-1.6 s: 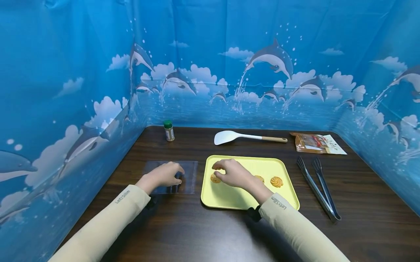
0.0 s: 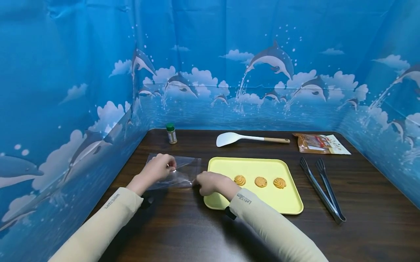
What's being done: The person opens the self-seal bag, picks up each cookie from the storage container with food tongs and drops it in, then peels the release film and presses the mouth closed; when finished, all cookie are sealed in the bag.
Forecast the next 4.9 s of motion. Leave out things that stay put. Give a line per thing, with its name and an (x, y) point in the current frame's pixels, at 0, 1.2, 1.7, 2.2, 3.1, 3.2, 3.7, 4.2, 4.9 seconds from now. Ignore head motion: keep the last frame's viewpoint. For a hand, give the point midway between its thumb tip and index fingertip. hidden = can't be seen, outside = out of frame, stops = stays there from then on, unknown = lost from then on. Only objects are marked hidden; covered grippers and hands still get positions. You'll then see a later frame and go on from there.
black food tongs: (324, 189) (324, 189) (324, 189) (307, 183) (277, 173) (268, 176) (244, 186) (243, 185) (235, 180)
flat round cookie: (218, 179) (218, 179) (218, 179) (218, 179) (218, 179) (218, 179) (218, 179) (218, 180) (209, 172)
right hand: (193, 188) (236, 184) (301, 178) unknown

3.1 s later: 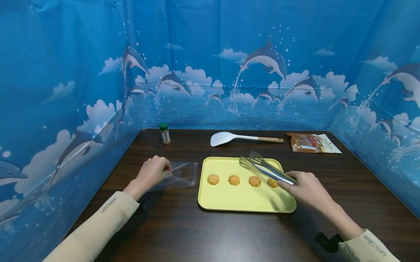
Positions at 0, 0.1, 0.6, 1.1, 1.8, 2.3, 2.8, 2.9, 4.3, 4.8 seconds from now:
black food tongs: (272, 172) (263, 176) (239, 185) (238, 185) (229, 179) (215, 181) (209, 182) (207, 182) (213, 182) (236, 180)
flat round cookie: (213, 179) (213, 179) (213, 179) (212, 180) (203, 172) (190, 179) (183, 181) (182, 180) (169, 183) (169, 183)
right hand: (276, 180) (268, 183) (244, 189) (242, 189) (234, 183) (219, 185) (212, 185) (210, 185) (218, 185) (241, 185)

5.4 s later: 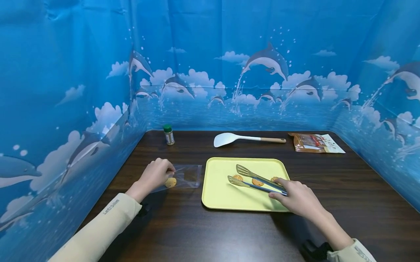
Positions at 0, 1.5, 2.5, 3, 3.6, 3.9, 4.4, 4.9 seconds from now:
black food tongs: (260, 183) (253, 180) (216, 181) (204, 181) (204, 181) (213, 182) (233, 177) (256, 179)
swirled butter cookie: (238, 179) (228, 175) (191, 180) (180, 181) stops
right hand: (266, 188) (258, 187) (218, 186) (207, 185) (208, 185) (217, 186) (239, 183) (263, 187)

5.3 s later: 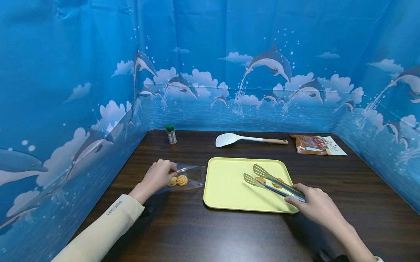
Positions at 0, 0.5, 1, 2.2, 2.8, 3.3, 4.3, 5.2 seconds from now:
black food tongs: (276, 185) (283, 188) (279, 187) (236, 179) (225, 180) (215, 184) (213, 183) (256, 181)
flat round cookie: (259, 181) (259, 181) (255, 179) (212, 173) (203, 177) (196, 183) (188, 186) (188, 185)
right hand: (283, 193) (289, 196) (286, 195) (242, 187) (229, 186) (220, 189) (217, 187) (262, 189)

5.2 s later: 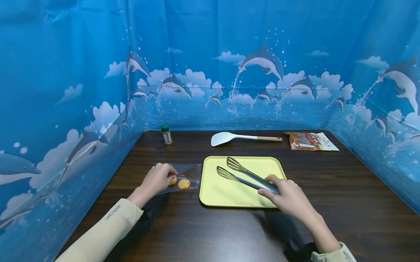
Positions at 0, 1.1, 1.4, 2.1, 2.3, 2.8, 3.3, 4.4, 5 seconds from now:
black food tongs: (250, 178) (295, 189) (293, 186) (278, 184) (268, 183) (243, 180) (221, 184) (202, 184) (222, 183)
swirled butter cookie: hidden (273, 178) (272, 174) (256, 174) (246, 174) (221, 172) (200, 177) (183, 182) (184, 182)
right hand: (257, 186) (301, 197) (299, 196) (283, 193) (273, 192) (248, 189) (225, 190) (205, 191) (226, 191)

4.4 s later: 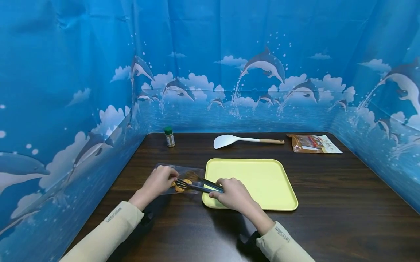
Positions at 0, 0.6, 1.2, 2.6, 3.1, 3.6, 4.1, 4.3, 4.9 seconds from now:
black food tongs: (205, 186) (224, 185) (260, 180) hidden (311, 188) stops
left hand: (172, 178) (173, 178) (174, 178) (173, 181) (175, 181) (175, 175) (190, 168) (189, 168) (187, 171)
right hand: (208, 192) (228, 192) (267, 190) unknown

